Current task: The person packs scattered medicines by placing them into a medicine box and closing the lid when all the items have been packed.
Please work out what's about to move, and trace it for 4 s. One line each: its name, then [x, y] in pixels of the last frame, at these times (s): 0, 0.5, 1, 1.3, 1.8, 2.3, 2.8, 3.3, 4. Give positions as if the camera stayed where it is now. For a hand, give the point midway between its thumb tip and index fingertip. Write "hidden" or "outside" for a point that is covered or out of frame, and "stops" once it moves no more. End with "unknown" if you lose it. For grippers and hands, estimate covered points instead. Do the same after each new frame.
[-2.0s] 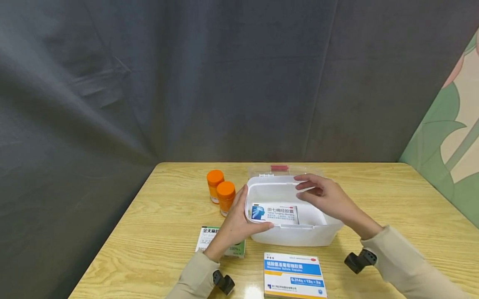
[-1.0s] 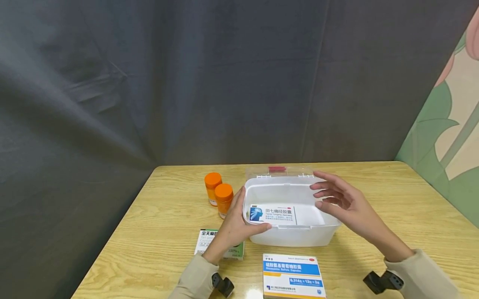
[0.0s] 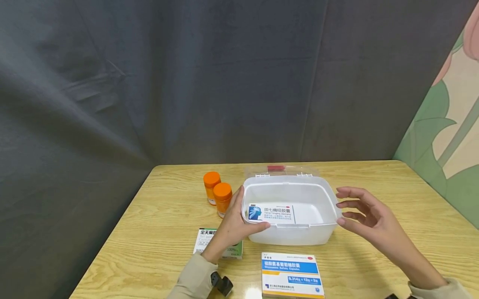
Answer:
right hand: [345, 206] [352, 213] [355, 219] [353, 223] [347, 231] [342, 237] [333, 249] [325, 259] [318, 267]

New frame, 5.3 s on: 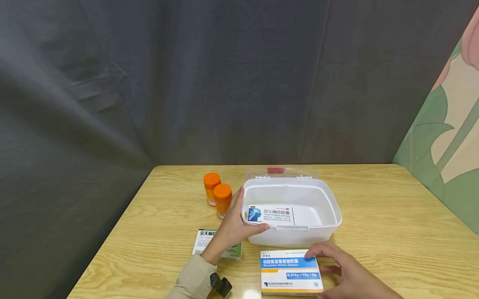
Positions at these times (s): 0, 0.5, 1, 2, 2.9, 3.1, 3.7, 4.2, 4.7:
blue, white and yellow medicine carton: [290, 272] [291, 267] [297, 262] [310, 248] [310, 232] [310, 231] [311, 226] [308, 220] [303, 214]
right hand: [317, 274] [320, 271] [326, 268] [343, 257] [343, 244] [343, 244] [343, 239] [340, 233] [334, 225]

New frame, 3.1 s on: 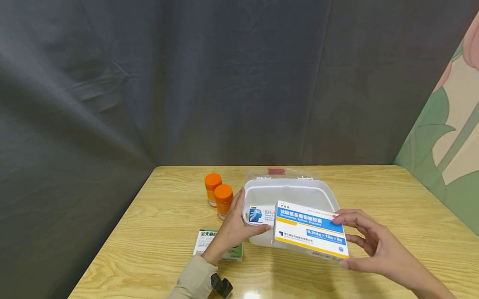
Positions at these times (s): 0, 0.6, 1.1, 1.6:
blue, white and yellow medicine carton: [311, 230] [312, 225] [309, 218] [303, 213]
right hand: [343, 242] [344, 238] [340, 232] [335, 224]

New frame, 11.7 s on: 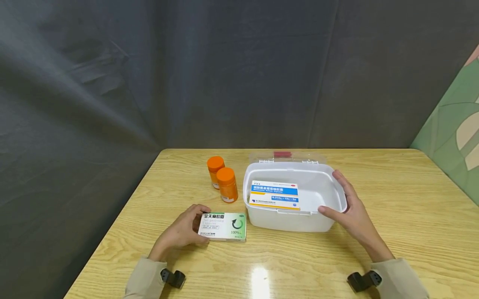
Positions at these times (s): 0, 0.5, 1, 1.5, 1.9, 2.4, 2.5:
green and white medicine carton: [222, 226] [219, 224] [216, 220] [216, 216] [216, 215] [219, 207] hidden
left hand: [215, 227] [210, 225] [206, 223] [206, 218] [204, 216] [207, 209] unknown

